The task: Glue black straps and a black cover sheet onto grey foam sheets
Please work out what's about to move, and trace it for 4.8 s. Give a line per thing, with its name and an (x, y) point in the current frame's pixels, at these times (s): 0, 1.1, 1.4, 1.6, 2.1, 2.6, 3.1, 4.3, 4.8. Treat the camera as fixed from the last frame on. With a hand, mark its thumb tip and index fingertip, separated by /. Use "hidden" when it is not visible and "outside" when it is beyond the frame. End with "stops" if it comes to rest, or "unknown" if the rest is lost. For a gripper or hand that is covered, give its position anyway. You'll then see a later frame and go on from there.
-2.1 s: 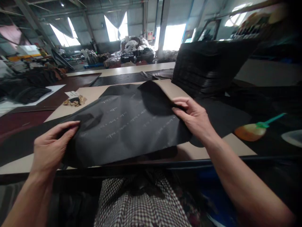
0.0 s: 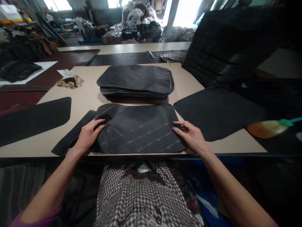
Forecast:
left hand: (104, 126)/(105, 121) (104, 127)/(105, 122) (104, 127)/(105, 122) (104, 127)/(104, 122) (103, 128)/(105, 123) (103, 128)/(105, 123) (101, 128)/(102, 121) (116, 129)/(117, 118) (115, 128)/(116, 118)
right hand: (174, 128)/(174, 124) (174, 129)/(173, 125) (173, 129)/(173, 124) (173, 129)/(172, 125) (172, 130)/(171, 126) (171, 131)/(171, 126) (172, 130)/(172, 122) (151, 122)/(150, 119) (182, 125)/(183, 128)

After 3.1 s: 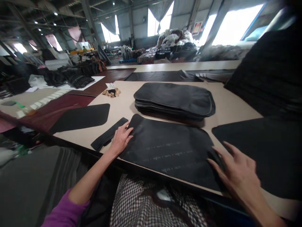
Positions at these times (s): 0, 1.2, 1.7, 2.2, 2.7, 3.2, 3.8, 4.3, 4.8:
left hand: (131, 136)/(133, 129) (143, 140)/(146, 129) stops
right hand: (211, 160)/(211, 150) (185, 143)/(184, 139) (227, 158)/(227, 161) (220, 151)/(222, 156) (221, 152)/(220, 153) (225, 149)/(222, 150) (216, 150)/(218, 152) (215, 148)/(220, 152) (219, 148)/(219, 148)

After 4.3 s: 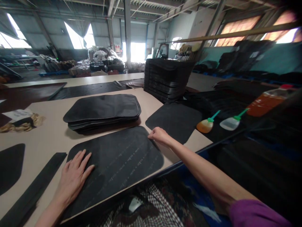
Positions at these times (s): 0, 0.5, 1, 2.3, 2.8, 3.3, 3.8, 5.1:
right hand: (149, 137)/(152, 139) (150, 137)/(150, 137) (151, 138)/(151, 138) (153, 143)/(156, 144) (158, 143)/(160, 145) (165, 150)/(165, 151) (164, 159)/(166, 162) (165, 157)/(166, 159)

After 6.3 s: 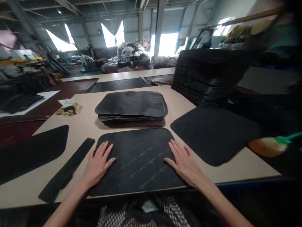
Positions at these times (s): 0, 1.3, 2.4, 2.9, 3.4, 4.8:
black cover sheet with printed lettering: (138, 159) (140, 159) (138, 159) (139, 156) (141, 162) (132, 105)
plain black rounded sheet: (31, 151) (31, 151) (31, 151) (31, 151) (31, 151) (9, 161)
left hand: (113, 158)/(112, 145) (113, 186)/(111, 166) (113, 136)/(111, 130) (112, 140)/(108, 136) (99, 159)/(101, 160) (66, 144)/(57, 146)
right hand: (166, 158)/(169, 143) (162, 142)/(162, 131) (162, 132)/(160, 128) unknown

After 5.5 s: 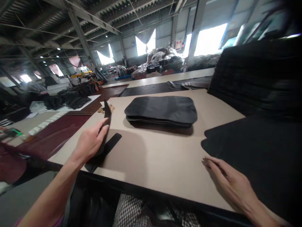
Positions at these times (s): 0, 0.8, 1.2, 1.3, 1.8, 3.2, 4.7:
plain black rounded sheet: (105, 129) (156, 166) (154, 166) (154, 166) (153, 165) hidden (151, 163)
amber glue squeeze bottle with green nozzle: hidden outside outside outside outside (115, 151) (223, 164)
left hand: (106, 127)/(106, 119) (157, 165)/(156, 151) unknown
right hand: (209, 166)/(205, 159) (234, 162)/(231, 152) outside outside outside (128, 154)/(122, 144) (223, 170)/(227, 155)

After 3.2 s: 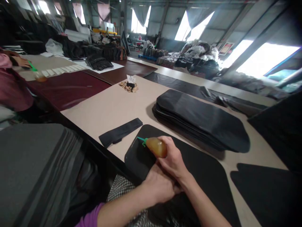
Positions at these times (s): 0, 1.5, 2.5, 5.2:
plain black rounded sheet: hidden (179, 172) (185, 180) (185, 180)
amber glue squeeze bottle with green nozzle: (156, 147) outside outside hidden
right hand: (158, 152)/(158, 139) outside outside unknown

